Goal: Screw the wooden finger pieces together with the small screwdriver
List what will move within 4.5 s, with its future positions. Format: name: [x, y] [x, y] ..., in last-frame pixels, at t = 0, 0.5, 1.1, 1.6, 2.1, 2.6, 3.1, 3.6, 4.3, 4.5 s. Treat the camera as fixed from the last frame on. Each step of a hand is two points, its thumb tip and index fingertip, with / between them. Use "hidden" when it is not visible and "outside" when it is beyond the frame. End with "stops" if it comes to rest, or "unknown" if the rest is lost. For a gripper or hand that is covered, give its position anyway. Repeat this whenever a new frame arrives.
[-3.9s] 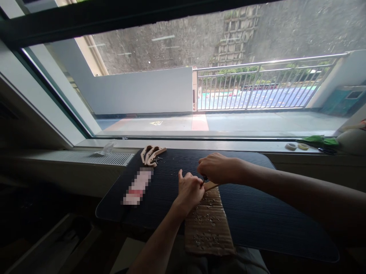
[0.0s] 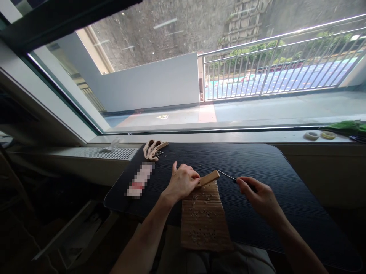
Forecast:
small black screwdriver: [238, 181] [221, 169] [218, 175] [218, 172] [219, 172] [218, 172] [222, 178] [212, 179] [199, 174] [200, 170]
jointed wooden finger piece: [206, 180] [204, 181] [199, 181] [199, 179] [199, 179] [201, 178] [204, 180] [202, 183] [201, 186] [202, 182]
left hand: [200, 179]/[202, 181] [199, 179]/[201, 181] [190, 182]/[191, 173] [183, 179]/[189, 176] [183, 177]/[189, 174] [198, 181]/[199, 173] [199, 181]/[200, 182] stops
right hand: [239, 181]/[236, 182] [217, 173]/[217, 167] [215, 177]/[215, 174] [214, 173]/[215, 172] [214, 175]/[213, 174] [215, 175]/[215, 172] [224, 182]/[221, 177] [214, 182]/[209, 180] [199, 178]/[199, 179] [200, 173]/[200, 173]

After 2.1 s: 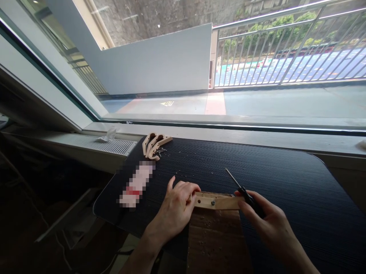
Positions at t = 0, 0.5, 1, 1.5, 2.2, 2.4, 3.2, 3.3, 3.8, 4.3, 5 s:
small black screwdriver: [245, 195] [244, 196] [260, 217] [245, 221] [225, 214] [226, 203] [230, 171] [231, 171] [227, 169] [226, 174] [224, 173]
jointed wooden finger piece: [215, 202] [219, 203] [223, 207] [220, 211] [219, 216] [220, 209] [227, 187] stops
left hand: [192, 196]/[201, 193] [216, 210]/[218, 197] [217, 208]/[217, 207] [218, 209]/[217, 208] [222, 217]/[215, 210] [219, 211]/[215, 207] [219, 186]/[220, 183] [218, 187]/[219, 184] [224, 189]/[221, 189] stops
right hand: [239, 200]/[235, 194] [242, 202]/[238, 191] [267, 231]/[255, 213] [250, 231]/[239, 219] [227, 225]/[223, 219] [227, 212]/[224, 206] [233, 176]/[228, 174] [233, 176]/[228, 174] [230, 174]/[221, 162] [228, 175]/[216, 164] [226, 176]/[216, 164]

